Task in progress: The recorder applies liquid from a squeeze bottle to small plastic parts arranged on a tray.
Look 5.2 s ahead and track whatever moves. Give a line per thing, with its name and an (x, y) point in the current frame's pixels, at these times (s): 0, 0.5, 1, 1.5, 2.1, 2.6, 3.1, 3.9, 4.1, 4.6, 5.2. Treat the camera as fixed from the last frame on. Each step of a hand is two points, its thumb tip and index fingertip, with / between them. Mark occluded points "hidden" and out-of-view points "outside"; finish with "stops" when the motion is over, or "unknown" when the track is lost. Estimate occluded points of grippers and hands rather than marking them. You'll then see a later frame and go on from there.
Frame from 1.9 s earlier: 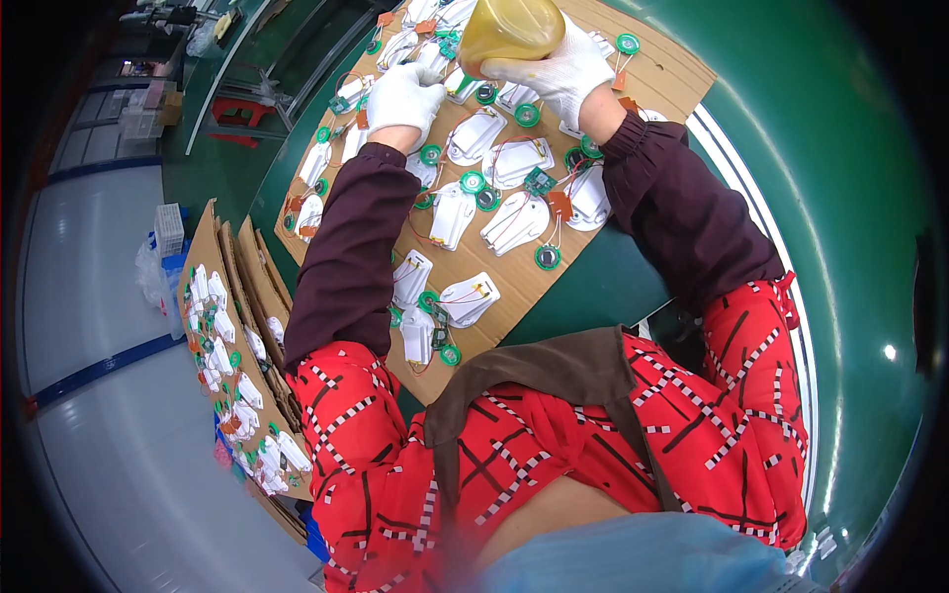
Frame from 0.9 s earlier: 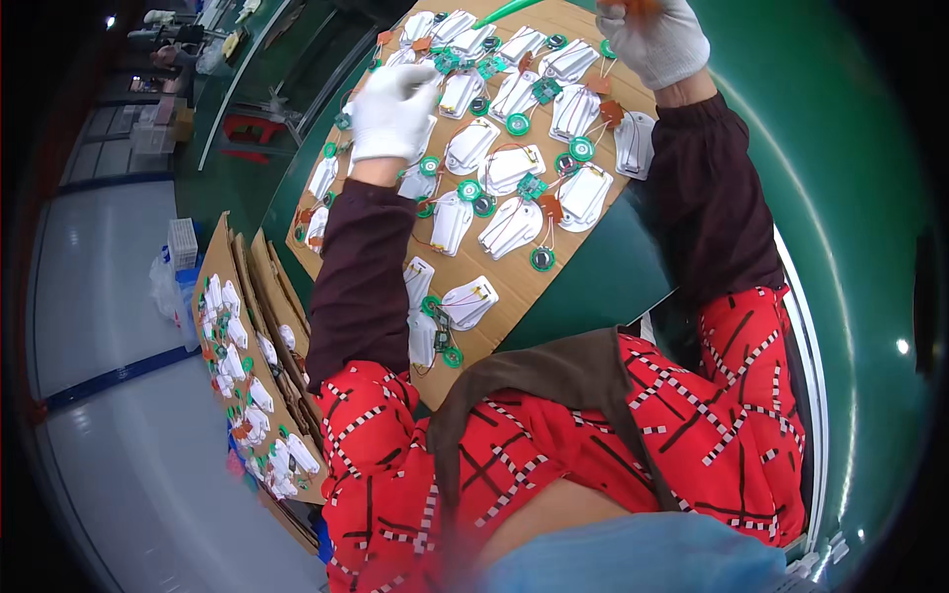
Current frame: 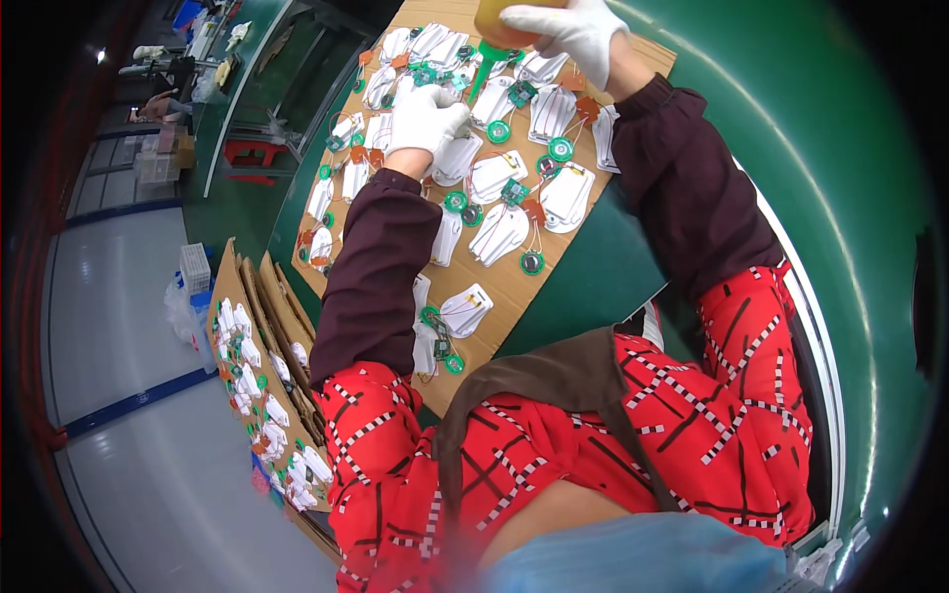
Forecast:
amber squeeze bottle with green nozzle: (513, 15) (489, 37) (485, 44) (491, 40) (493, 39) (490, 42) (491, 44) (500, 34) (487, 39) (512, 33) (564, 29)
left hand: (463, 109)/(452, 108) (462, 113)/(457, 116) (464, 115)/(454, 115) (460, 116)/(451, 116) (456, 114)/(448, 111) (458, 118)/(447, 114) (457, 122)/(451, 115) (440, 117)/(427, 101) (411, 113)/(392, 94) (545, 184)/(539, 167) (547, 116)/(534, 103)
right hand: (506, 12)/outside (475, 60)/(483, 9) (470, 65)/(482, 12) (475, 53)/(484, 8) (479, 48)/(488, 4) (478, 53)/(488, 10) (479, 56)/(487, 11) (501, 13)/(499, 3) outside outside outside

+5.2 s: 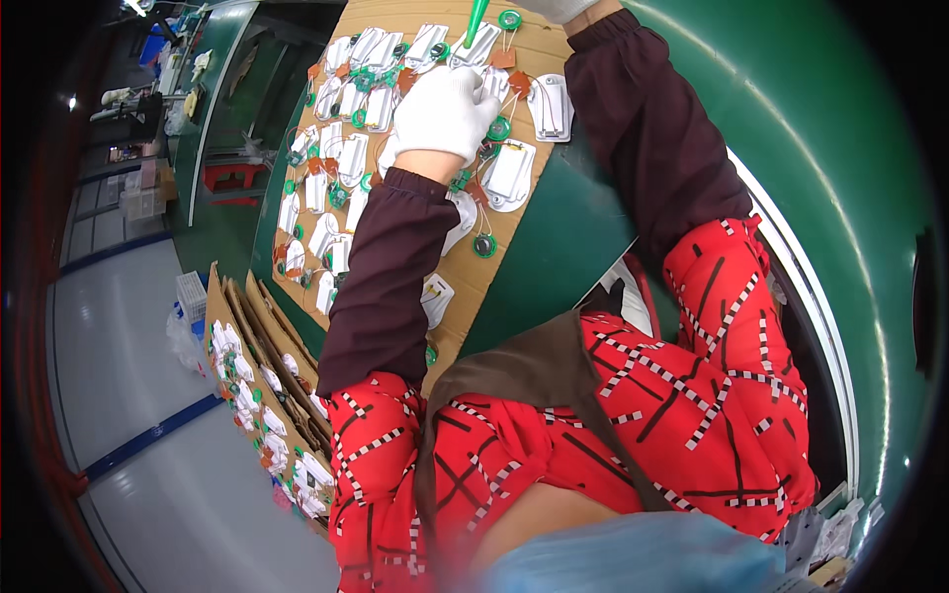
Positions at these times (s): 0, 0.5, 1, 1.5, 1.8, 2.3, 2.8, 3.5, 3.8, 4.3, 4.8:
amber squeeze bottle with green nozzle: (479, 7) (469, 14) (472, 12) (476, 8) (477, 7) (474, 2) (463, 10) (399, 35) (404, 36) (391, 45) (389, 46)
white plastic part with wired boards: (495, 86) (483, 91) (485, 97) (490, 101) (492, 101) (482, 104) stops
left hand: (486, 97)/(473, 86) (474, 102)/(467, 95) (465, 96)/(457, 96) (471, 94)/(461, 101) (474, 93)/(462, 97) (447, 93)/(447, 100) (461, 100)/(449, 104) (441, 110)/(436, 108) (441, 114)/(436, 112) (441, 121)/(432, 122) (443, 123)/(435, 118)
right hand: outside outside outside outside outside outside outside (403, 62)/(372, 5) (402, 56)/outside (395, 75)/(375, 1) (398, 74)/outside

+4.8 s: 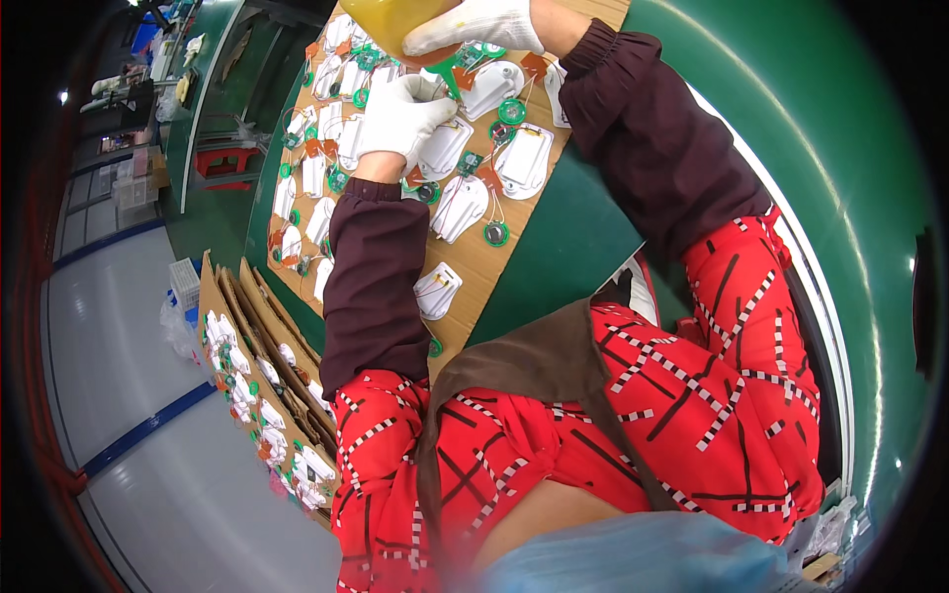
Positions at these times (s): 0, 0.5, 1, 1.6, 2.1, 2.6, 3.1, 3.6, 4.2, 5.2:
amber squeeze bottle with green nozzle: (400, 21) (413, 19) (412, 24) (425, 19) (447, 15) (409, 47) (406, 60) (407, 60) (404, 60) (409, 66)
left hand: (451, 105)/(441, 100) (448, 104)/(436, 103) (450, 104)/(437, 102) (454, 107)/(441, 103) (436, 92)/(434, 85) (425, 101)/(420, 79) (421, 101)/(417, 81) (387, 104)/(381, 87) (442, 141)/(418, 136) (436, 143)/(408, 110)
right hand: (410, 50)/outside (410, 44)/outside (413, 46)/outside (413, 24)/outside outside (404, 51)/outside (404, 81)/(373, 27) (409, 82)/(380, 30) (404, 86)/(375, 25) (403, 80)/(368, 15)

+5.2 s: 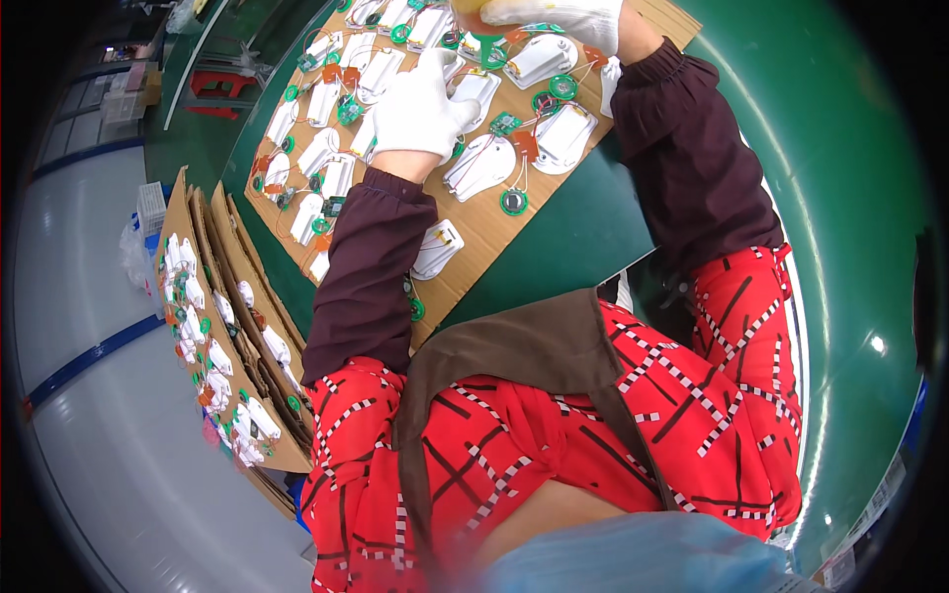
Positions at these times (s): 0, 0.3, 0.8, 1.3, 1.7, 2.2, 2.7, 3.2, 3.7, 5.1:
amber squeeze bottle with green nozzle: (486, 9) (488, 15) outside outside (770, 113) (754, 116) (753, 115) (756, 121) (755, 118) (692, 135)
left hand: (466, 99)/(446, 59) (467, 107)/(444, 65) (468, 100)/(452, 84) (471, 98)/(447, 77) (464, 93)/(449, 70) (465, 109)/(452, 91) (523, 62)/(513, 43) (593, 95)/(608, 74) (579, 77)/(581, 64) (586, 28)/(576, 60)
right hand: (479, 18)/outside (486, 16)/outside outside unknown

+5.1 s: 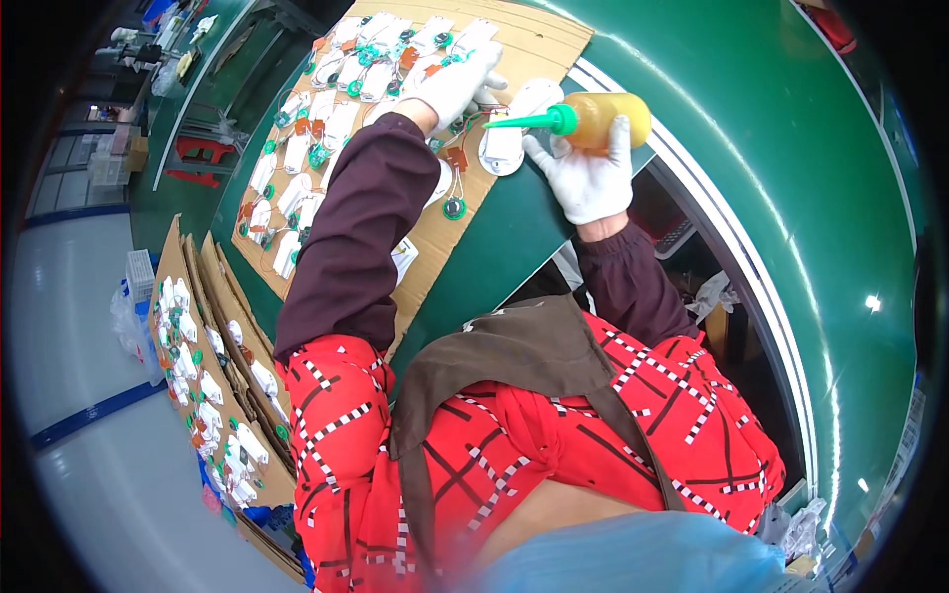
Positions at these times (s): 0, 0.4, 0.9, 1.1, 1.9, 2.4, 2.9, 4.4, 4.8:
amber squeeze bottle with green nozzle: (601, 120) (619, 108) (660, 85) (656, 85) (581, 45) (563, 42) (569, 42) (546, 32) (542, 30)
white plastic part with wired boards: (535, 101) (535, 101) (526, 99) (521, 101) (514, 98) (513, 102) (513, 100) (504, 98) (502, 98)
left hand: (496, 55)/(498, 86) (482, 95)/(489, 89) (487, 102)/(483, 100) (486, 102)/(480, 98) (470, 100)/(466, 97) stops
right hand: (626, 120)/(581, 102) (643, 107)/(600, 87) (659, 88)/(663, 67) (655, 87)/(661, 66) (554, 60)/(572, 35) (536, 61)/(558, 31) (542, 63)/(559, 32) (528, 31)/outside (525, 27)/(535, 4)

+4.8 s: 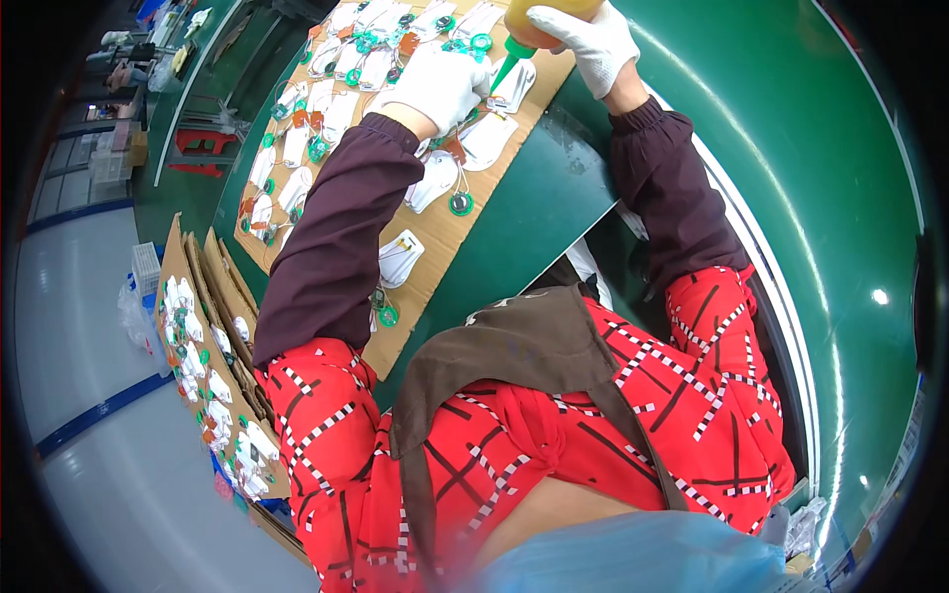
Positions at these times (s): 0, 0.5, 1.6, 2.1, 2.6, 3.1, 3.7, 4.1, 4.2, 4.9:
amber squeeze bottle with green nozzle: (552, 13) (603, 27) outside outside outside outside outside outside stops
left hand: (474, 93)/(475, 90) (479, 95)/(480, 90) (462, 30)/(459, 23) (478, 18)/(463, 25) (454, 25)/(448, 25) (463, 19)/(459, 17) (456, 13)/(452, 14) (466, 4)/(454, 3) (480, 9)/(457, 4) (506, 24)/(468, 10)
right hand: (534, 11)/outside (587, 30)/(589, 13) outside outside outside outside outside outside outside outside

